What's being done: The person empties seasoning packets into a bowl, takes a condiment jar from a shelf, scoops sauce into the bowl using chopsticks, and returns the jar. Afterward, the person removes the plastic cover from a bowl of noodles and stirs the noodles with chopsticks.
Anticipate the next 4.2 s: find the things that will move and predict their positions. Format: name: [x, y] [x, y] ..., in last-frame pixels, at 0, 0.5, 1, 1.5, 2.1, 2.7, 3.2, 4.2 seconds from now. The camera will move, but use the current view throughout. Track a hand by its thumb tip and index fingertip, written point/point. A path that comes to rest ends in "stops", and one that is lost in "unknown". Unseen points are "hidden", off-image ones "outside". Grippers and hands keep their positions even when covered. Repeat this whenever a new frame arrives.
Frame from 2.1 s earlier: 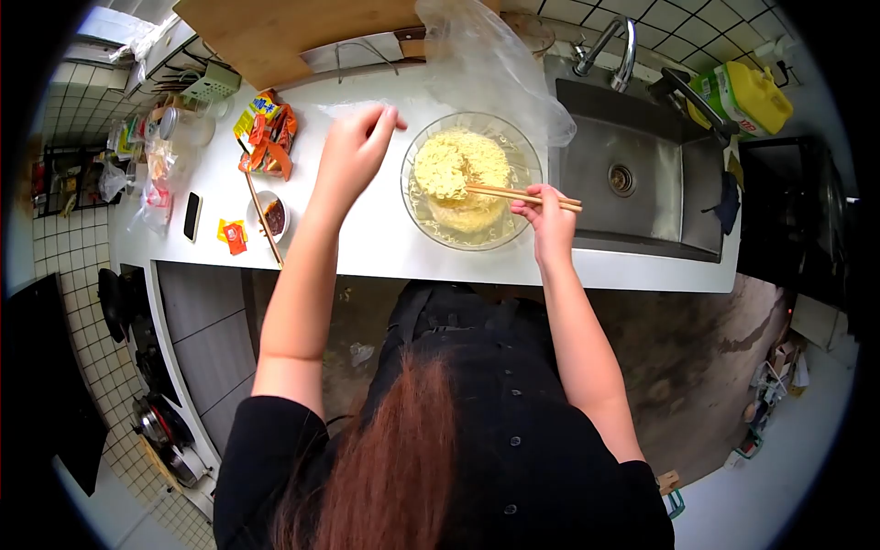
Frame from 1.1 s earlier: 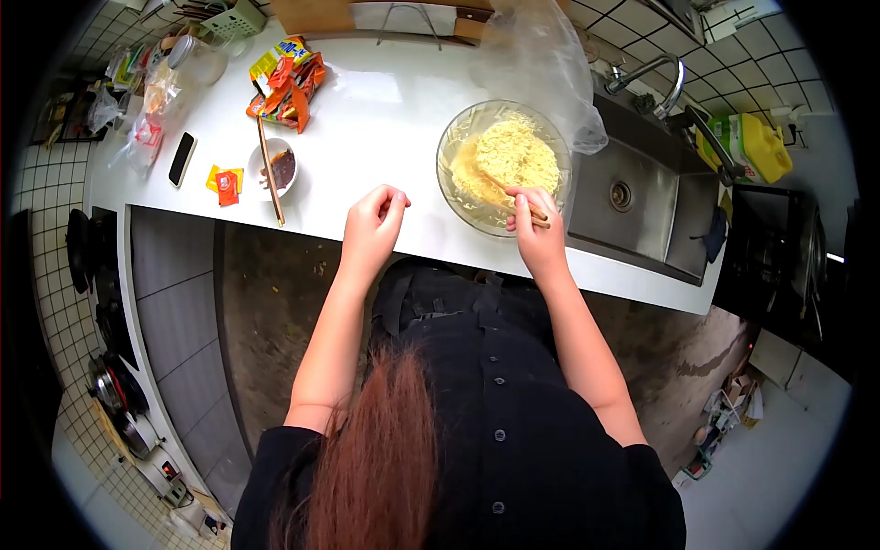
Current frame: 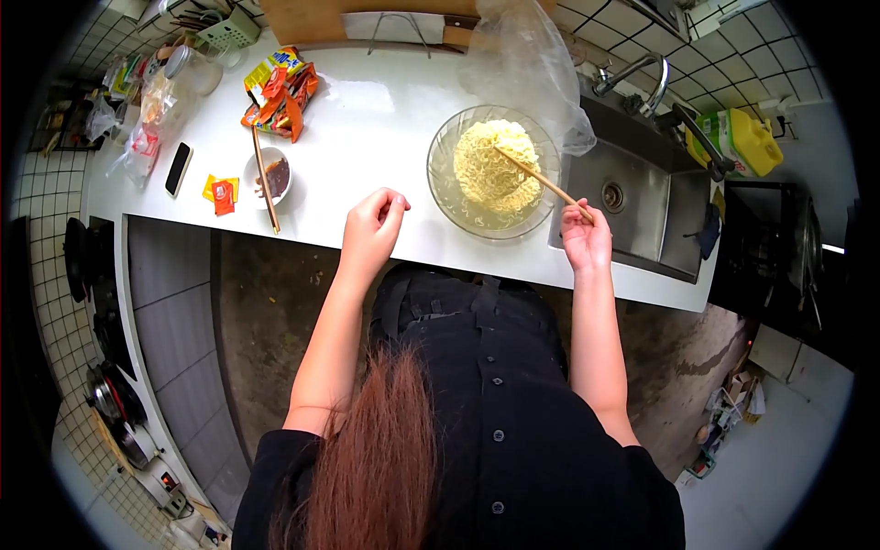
pair of wooden chopsticks: [543, 181] [570, 185] [611, 189] [522, 175] [549, 197] [555, 199] [576, 193] [557, 160]
yellow instant noodles: [496, 165] [506, 173] [505, 173] [495, 172] [480, 175] [489, 166] stops
right hand: [586, 204]/[581, 202] [613, 210]/[606, 207] [638, 177]/[617, 180] [521, 171]/[515, 175] [573, 189]/[564, 192] [583, 203]/[578, 205] [606, 198]/[599, 200] [578, 147]/[561, 149]

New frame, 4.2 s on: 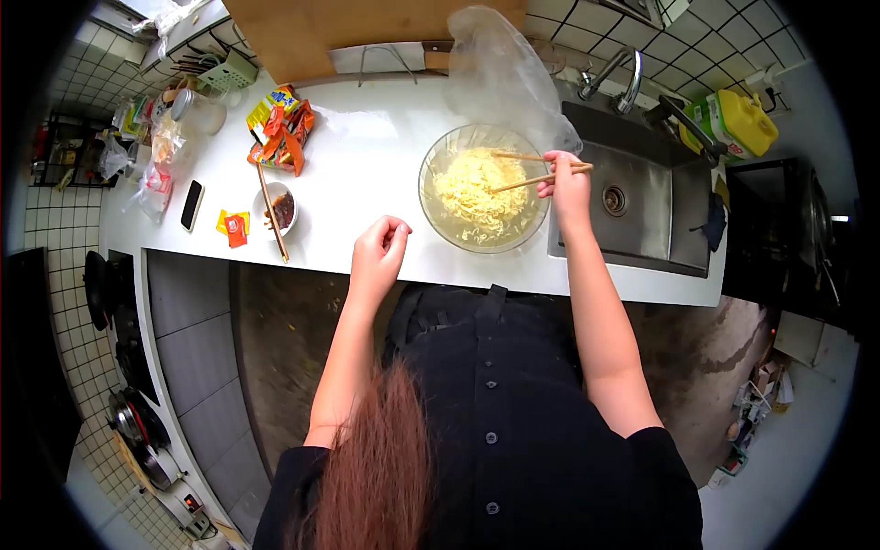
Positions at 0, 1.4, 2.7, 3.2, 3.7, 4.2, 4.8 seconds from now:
pair of wooden chopsticks: [542, 169] [549, 195] [573, 184] [540, 205] [554, 206] [556, 206] [533, 186]
left hand: [403, 227]/[404, 235] [374, 223]/[380, 220] [397, 240]/[403, 239] [389, 250]/[395, 248] [387, 247]/[394, 245] stops
right hand: [560, 153]/[545, 158] [582, 202]/[581, 205] [588, 162]/[573, 172] [549, 185]/[539, 196] [572, 198]/[566, 207] [588, 187]/[575, 202] [534, 176]/[530, 173]

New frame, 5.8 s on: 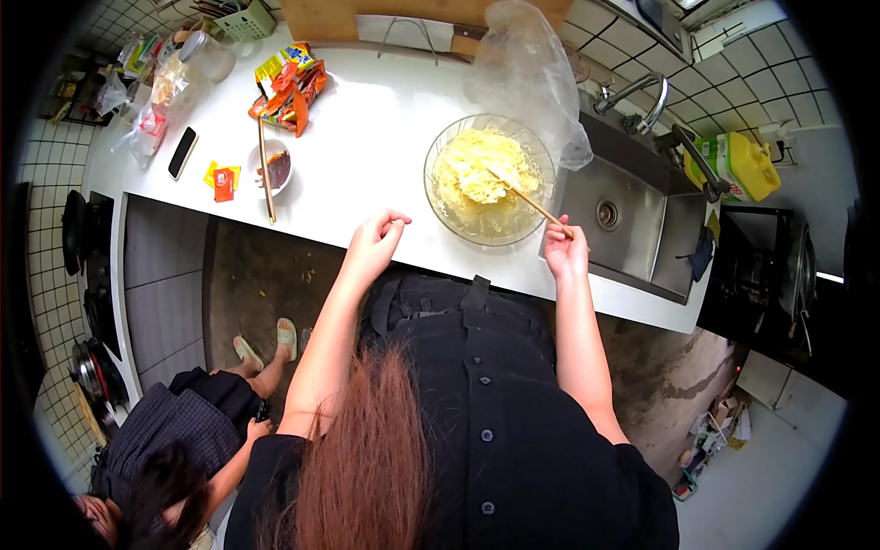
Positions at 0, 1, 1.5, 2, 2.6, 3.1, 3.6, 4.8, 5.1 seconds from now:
pair of wooden chopsticks: [531, 202] [559, 204] [593, 217] [517, 202] [562, 208] [589, 228] [589, 221] [571, 206] [590, 199]
yellow instant noodles: [483, 169] [496, 175] [515, 180] [495, 175] [507, 179] [534, 185] [517, 184] [496, 176] [507, 173]
left hand: [402, 223]/[407, 223] [474, 177]/[469, 173] [469, 172]/[464, 167] [436, 181]/[435, 172] [472, 183]/[465, 165] [485, 185]/[478, 177] [477, 149]/[472, 145] [433, 188]/[433, 179] [421, 194]/[421, 188]
right hand: [565, 223]/[564, 217] [596, 218]/[590, 212] [613, 205]/[598, 213] [532, 188]/[521, 197] [592, 202]/[579, 208] [616, 217]/[596, 228] [615, 213]/[598, 220] [600, 207]/[589, 207] [625, 204]/[609, 201]

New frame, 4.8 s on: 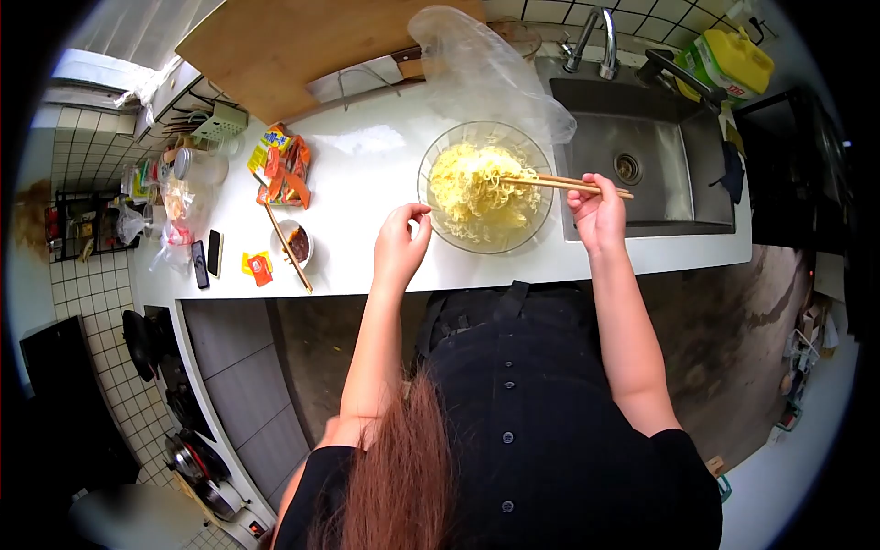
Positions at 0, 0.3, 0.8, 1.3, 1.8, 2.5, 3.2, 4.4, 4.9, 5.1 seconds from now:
pair of wooden chopsticks: [567, 184] [575, 172] [551, 189] [507, 188] [538, 193] [579, 166] [575, 200] [563, 180] [576, 170] [576, 164]
left hand: [426, 219]/[425, 211] [418, 230]/[418, 222] [412, 241]/[411, 235] [409, 247]/[409, 239] [409, 249]/[409, 243] [416, 244]/[417, 238] [415, 245]/[417, 239] [410, 246]/[412, 242] stops
right hand: [596, 173]/[585, 177] [613, 163]/[595, 166] [584, 158]/[568, 175] [509, 176]/[504, 182] [555, 181]/[547, 186] [603, 156]/[595, 163] [606, 174]/[591, 190] [583, 169]/[577, 175] [601, 161]/[596, 167] [601, 159]/[598, 164]

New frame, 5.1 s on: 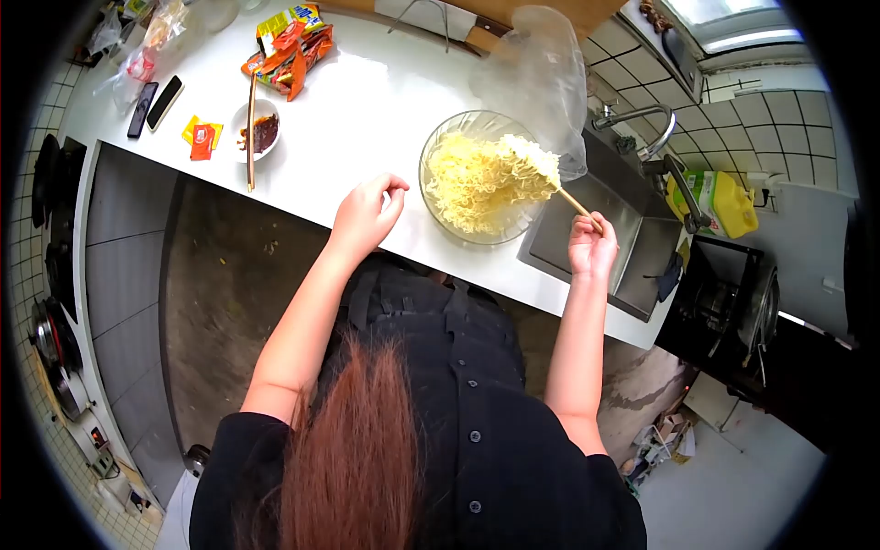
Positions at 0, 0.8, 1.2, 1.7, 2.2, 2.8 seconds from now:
pair of wooden chopsticks: [576, 205] [590, 201] [594, 200] [565, 198] [586, 198] [510, 223]
left hand: [400, 194]/[401, 188] [390, 195]/[393, 190] [391, 192]/[392, 186] [394, 196]/[397, 190] [392, 190]/[395, 184] [388, 177]/[393, 173]
right hand: [599, 214]/[595, 216] [615, 216]/[613, 219] [623, 218]/[620, 221] [596, 212]/[593, 216] [626, 196]/[611, 198] [533, 221]/[519, 216]

